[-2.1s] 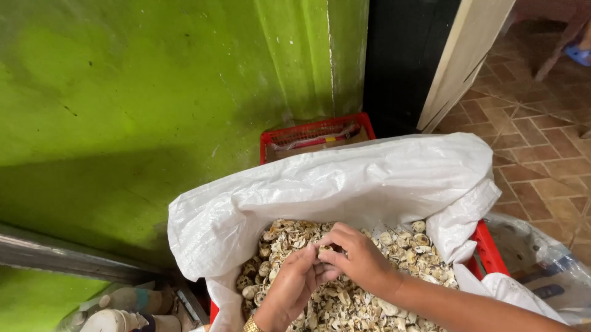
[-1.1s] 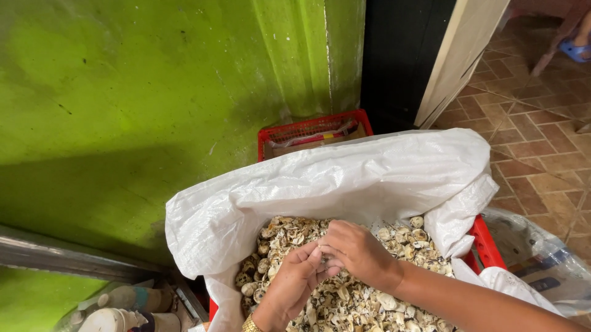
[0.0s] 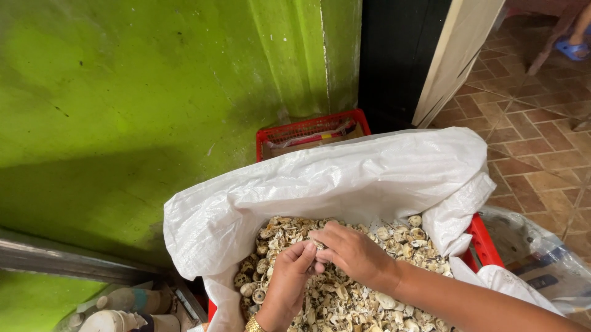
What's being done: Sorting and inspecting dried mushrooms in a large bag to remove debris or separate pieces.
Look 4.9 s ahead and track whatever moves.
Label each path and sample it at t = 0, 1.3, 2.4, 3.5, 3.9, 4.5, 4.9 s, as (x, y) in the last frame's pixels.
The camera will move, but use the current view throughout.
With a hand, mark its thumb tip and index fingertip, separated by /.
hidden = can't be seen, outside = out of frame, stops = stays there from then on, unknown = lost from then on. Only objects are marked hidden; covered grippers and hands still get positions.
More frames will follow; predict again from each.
left hand: (316, 244)/(325, 251) (311, 245)/(318, 258) (301, 241)/(314, 242) (300, 237)/(316, 234) (301, 240)/(312, 234) (295, 227)/(294, 237) (303, 239)/(304, 234)
right hand: (319, 255)/(309, 238) (353, 216)/(354, 224) (361, 260)/(358, 252) (361, 260)/(361, 255) (360, 261)/(357, 253) (371, 225)/(371, 215) (401, 210)/(397, 211)

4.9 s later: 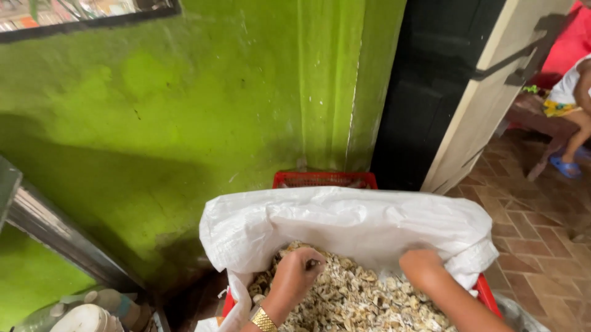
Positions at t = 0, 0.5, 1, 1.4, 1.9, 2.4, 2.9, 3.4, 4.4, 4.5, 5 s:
round cream piece with dark spots: hidden hidden hidden (339, 252) (341, 260) (343, 269) (342, 277) (341, 267) stops
left hand: (324, 267)/(326, 263) (313, 257)/(317, 257) (331, 252)/(324, 262) (358, 266)/(348, 254) (339, 268)/(332, 271) (350, 278)/(350, 267) (341, 269)/(334, 274) (334, 259)/(330, 281) (346, 277)/(342, 287) (342, 271)/(337, 288) (334, 278)/(327, 289)
right hand: (416, 268)/(412, 269) (396, 283)/(396, 282) (398, 276)/(400, 279) (344, 252)/(345, 257) unknown

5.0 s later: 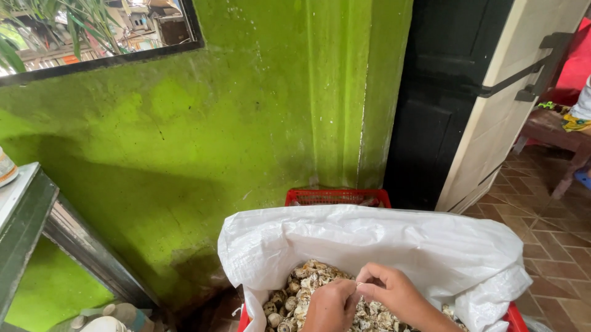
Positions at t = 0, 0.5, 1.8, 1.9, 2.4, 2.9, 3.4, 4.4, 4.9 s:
left hand: (352, 294)/(345, 306) (349, 280)/(350, 299) (352, 304)/(364, 272) (345, 293)/(356, 280) (355, 286)/(342, 298) (339, 281)/(341, 281) (350, 288)/(348, 301) (348, 295)/(353, 283) (363, 314)/(364, 278)
right hand: (360, 287)/(359, 291) (361, 281)/(366, 300) (361, 284)/(353, 275) (362, 279)/(355, 275) (365, 285)/(358, 277) (361, 296)/(354, 277) (364, 281)/(361, 268) outside/(408, 321) (362, 301)/(355, 297)

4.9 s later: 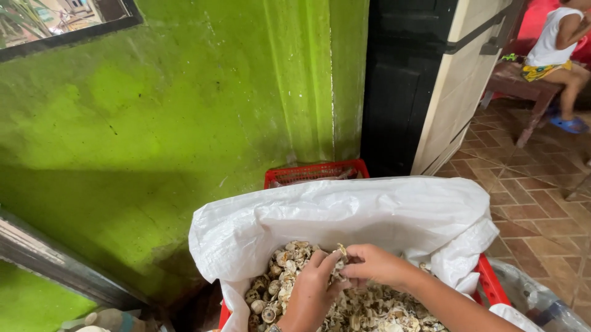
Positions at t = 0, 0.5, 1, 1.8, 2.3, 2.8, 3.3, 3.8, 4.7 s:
ragged cream dried cluster: (341, 258) (332, 255) (334, 258) (336, 253) (335, 263) (333, 265) (328, 262) (332, 267) (338, 271)
left hand: (345, 284)/(342, 249) (340, 267)/(333, 250) (343, 263)/(342, 253) (330, 261)/(334, 262) (331, 261)/(336, 257) (330, 260)/(337, 258) (324, 260)/(327, 256) (329, 264)/(338, 261) (335, 268)/(336, 265)
right hand: (342, 272)/(335, 269) (334, 266)/(332, 267) (331, 272)/(327, 268) (339, 254)/(341, 260) (334, 261)/(326, 255) (331, 262)/(332, 269) (330, 264)/(321, 253) (332, 264)/(342, 271) (332, 261)/(341, 266)

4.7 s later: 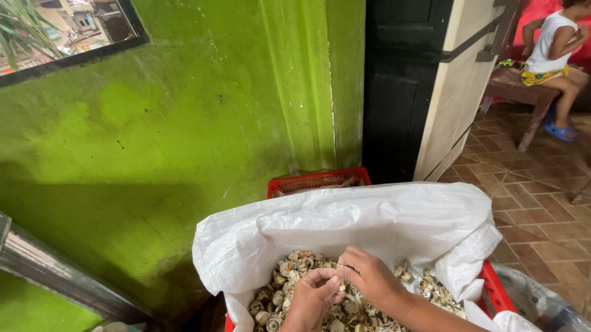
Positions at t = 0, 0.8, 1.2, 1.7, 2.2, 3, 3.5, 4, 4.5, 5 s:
ragged cream dried cluster: (343, 280) (334, 270) (335, 270) (331, 269) (336, 274) (335, 271) (333, 271) (334, 267) stops
left hand: (339, 277)/(341, 274) (339, 273)/(341, 274) (343, 274)/(342, 277) (327, 266)/(334, 270) (333, 270)/(345, 283) (338, 271)/(342, 294) (328, 265)/(331, 290) (329, 264)/(340, 294) (322, 262)/(338, 288) (332, 267)/(335, 287)
right hand: (336, 270)/(345, 275) (338, 268)/(338, 275) (341, 265)/(331, 257) (335, 272)/(327, 262) (339, 267)/(340, 277) (339, 267)/(351, 282) (332, 275)/(334, 276) (336, 270)/(349, 286) (336, 269)/(343, 282) (334, 269)/(328, 268)

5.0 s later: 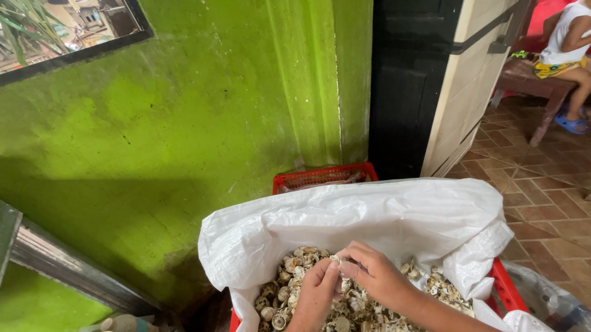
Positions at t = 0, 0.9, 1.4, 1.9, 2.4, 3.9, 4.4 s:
ragged cream dried cluster: (335, 261) (343, 262) (342, 265) (343, 272) (344, 267) hidden hidden
left hand: (337, 262)/(340, 282) (337, 262)/(348, 281) (344, 265)/(343, 283) (357, 276)/(354, 281) (350, 272)/(352, 252) (352, 282)/(351, 275) (347, 274)/(344, 272)
right hand: (339, 265)/(333, 263) (347, 258)/(354, 271) (345, 264)/(351, 273) (342, 262)/(358, 280) (349, 268)/(353, 278) (361, 271)/(361, 275) (349, 267)/(348, 271)

